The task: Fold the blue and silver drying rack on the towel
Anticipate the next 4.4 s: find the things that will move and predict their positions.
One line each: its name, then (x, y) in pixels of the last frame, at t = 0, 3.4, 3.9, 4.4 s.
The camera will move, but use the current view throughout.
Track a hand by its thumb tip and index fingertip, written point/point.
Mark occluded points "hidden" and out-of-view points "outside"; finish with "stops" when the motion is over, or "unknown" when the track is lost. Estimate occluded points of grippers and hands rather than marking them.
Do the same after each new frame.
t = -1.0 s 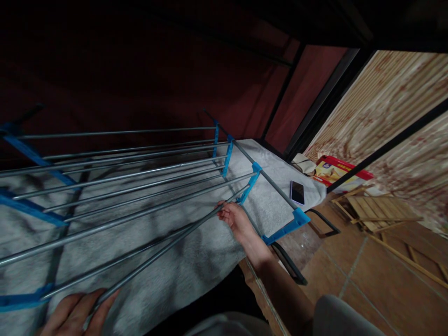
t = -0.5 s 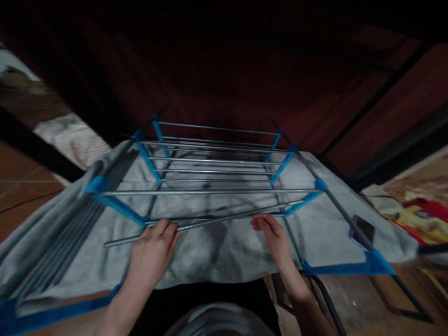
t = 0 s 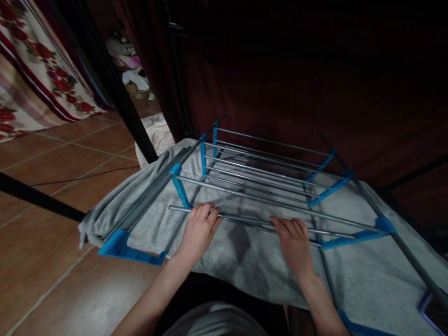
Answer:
silver metal rod: (252, 221) (260, 212) (264, 214) hidden
left hand: (218, 219)/(220, 212) (175, 176)/(188, 186) (172, 176)/(188, 185) (168, 176)/(187, 185)
right hand: (280, 229)/(270, 218) (188, 197)/(184, 198) (188, 200)/(183, 197) unknown

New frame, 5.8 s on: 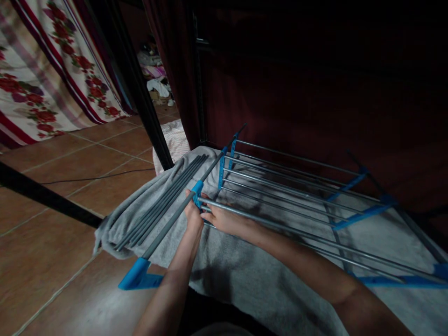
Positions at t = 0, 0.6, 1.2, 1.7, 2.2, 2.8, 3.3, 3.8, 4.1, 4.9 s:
blue and silver rack: (277, 205) (282, 205) (278, 205) (272, 202) (271, 200) (269, 202) (268, 201) (268, 202) (271, 203) (272, 206)
left hand: (188, 189)/(200, 198) (188, 189)/(202, 197) (193, 201)/(192, 195) (246, 243)/(246, 232) (253, 242)/(252, 236) (252, 242)/(251, 235) (251, 243)/(251, 235) (249, 240)/(250, 236) (250, 240)/(250, 236) (242, 240)/(247, 231)
right hand: (202, 215)/(199, 198) (243, 246)/(229, 231) (286, 270)/(273, 254) (359, 299)/(365, 287) (350, 289)/(353, 274) (351, 286)/(350, 275) (349, 284)/(349, 275) (349, 285)/(348, 276) (348, 286)/(346, 277) (342, 282)/(347, 283)

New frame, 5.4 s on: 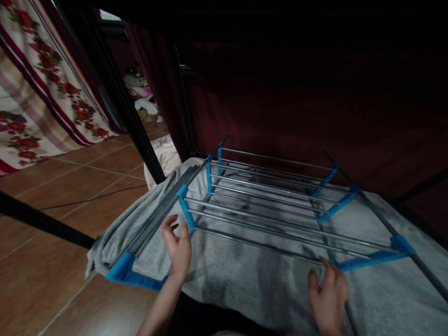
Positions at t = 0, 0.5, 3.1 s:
left hand: (183, 223)/(177, 216) (189, 198)/(188, 192) unknown
right hand: (312, 271)/(322, 258) (261, 219)/(258, 212) (261, 218)/(253, 216)

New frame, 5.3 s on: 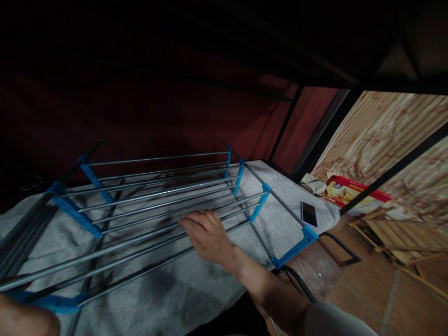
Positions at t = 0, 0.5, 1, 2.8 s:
right hand: (189, 233)/(178, 223) (263, 214)/(267, 204) (260, 199)/(260, 197) (258, 198)/(261, 195)

